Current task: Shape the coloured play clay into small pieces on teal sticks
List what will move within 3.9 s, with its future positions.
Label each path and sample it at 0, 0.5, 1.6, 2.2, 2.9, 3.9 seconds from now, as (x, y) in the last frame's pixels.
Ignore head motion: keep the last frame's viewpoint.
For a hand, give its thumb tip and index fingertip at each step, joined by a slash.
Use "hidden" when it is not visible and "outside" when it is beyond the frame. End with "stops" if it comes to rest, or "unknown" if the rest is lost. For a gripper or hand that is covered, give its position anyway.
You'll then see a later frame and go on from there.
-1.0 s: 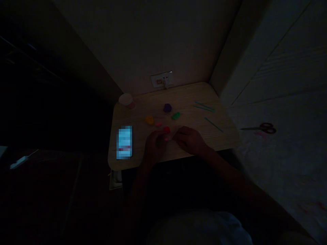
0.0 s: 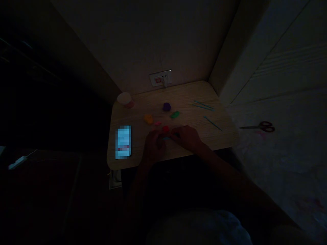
flat teal clay knife: (168, 137) (172, 135) (179, 132) (177, 132) (180, 123) (178, 126)
pink clay piece: (164, 138) (163, 137) (161, 128) (164, 127) (162, 125) (168, 126)
left hand: (164, 142)/(166, 133) (164, 137)/(162, 135) (165, 127)/(166, 126) (166, 127)/(167, 126) (163, 125)/(161, 122) (169, 127)/(165, 125)
right hand: (168, 133)/(172, 137) (174, 131)/(176, 136) (181, 126)/(184, 134) (180, 127)/(184, 134) (181, 125)/(182, 127) (172, 128)/(171, 128)

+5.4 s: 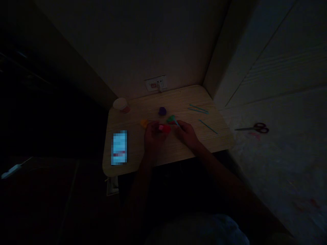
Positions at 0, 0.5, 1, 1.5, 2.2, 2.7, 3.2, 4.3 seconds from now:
flat teal clay knife: (177, 124) (183, 117) (183, 115) (180, 122) (181, 130) (186, 126) (181, 129) (174, 130)
thin teal stick: (208, 127) (208, 127) (208, 127) (208, 127) (208, 127) (208, 127) (208, 127) (194, 117)
pink clay piece: (161, 127) (163, 129) (152, 135) hidden hidden hidden hidden hidden
left hand: (169, 132)/(160, 123) (166, 130)/(165, 123) (152, 136)/(147, 130) (153, 136)/(155, 136) (156, 137)/(157, 136) (156, 138)/(158, 137) (162, 134)/(160, 125) (167, 133)/(165, 126)
right hand: (173, 125)/(169, 126) (182, 120)/(175, 125) (185, 121)/(184, 120) (185, 123)/(184, 125) (185, 130)/(185, 129) (189, 125)/(188, 127) (181, 130)/(183, 130) (196, 120)/(192, 118)

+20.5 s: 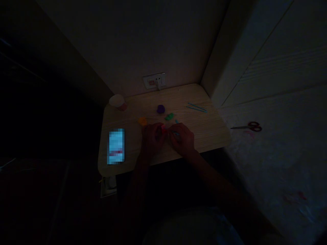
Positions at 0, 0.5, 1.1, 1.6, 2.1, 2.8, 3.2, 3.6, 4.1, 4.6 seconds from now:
thin teal stick: (175, 133) (178, 131) (192, 123) (194, 117) (190, 118) (189, 120) (191, 122) stops
left hand: (166, 132)/(163, 126) (165, 132)/(162, 124) (165, 132)/(161, 124) (162, 133)/(161, 124) (161, 133)/(158, 124) (155, 137)/(155, 138) (166, 140)/(161, 138) (167, 140)/(164, 138) (170, 142)/(168, 143) (166, 139)/(167, 144)
right hand: (169, 133)/(167, 132) (174, 131)/(173, 131) (188, 120)/(187, 123) (190, 117)/(191, 117) (190, 118)/(192, 116) (194, 119)/(192, 119) (166, 147)/(164, 139) (167, 142)/(166, 140) (167, 140)/(171, 145) (165, 146)/(165, 139)

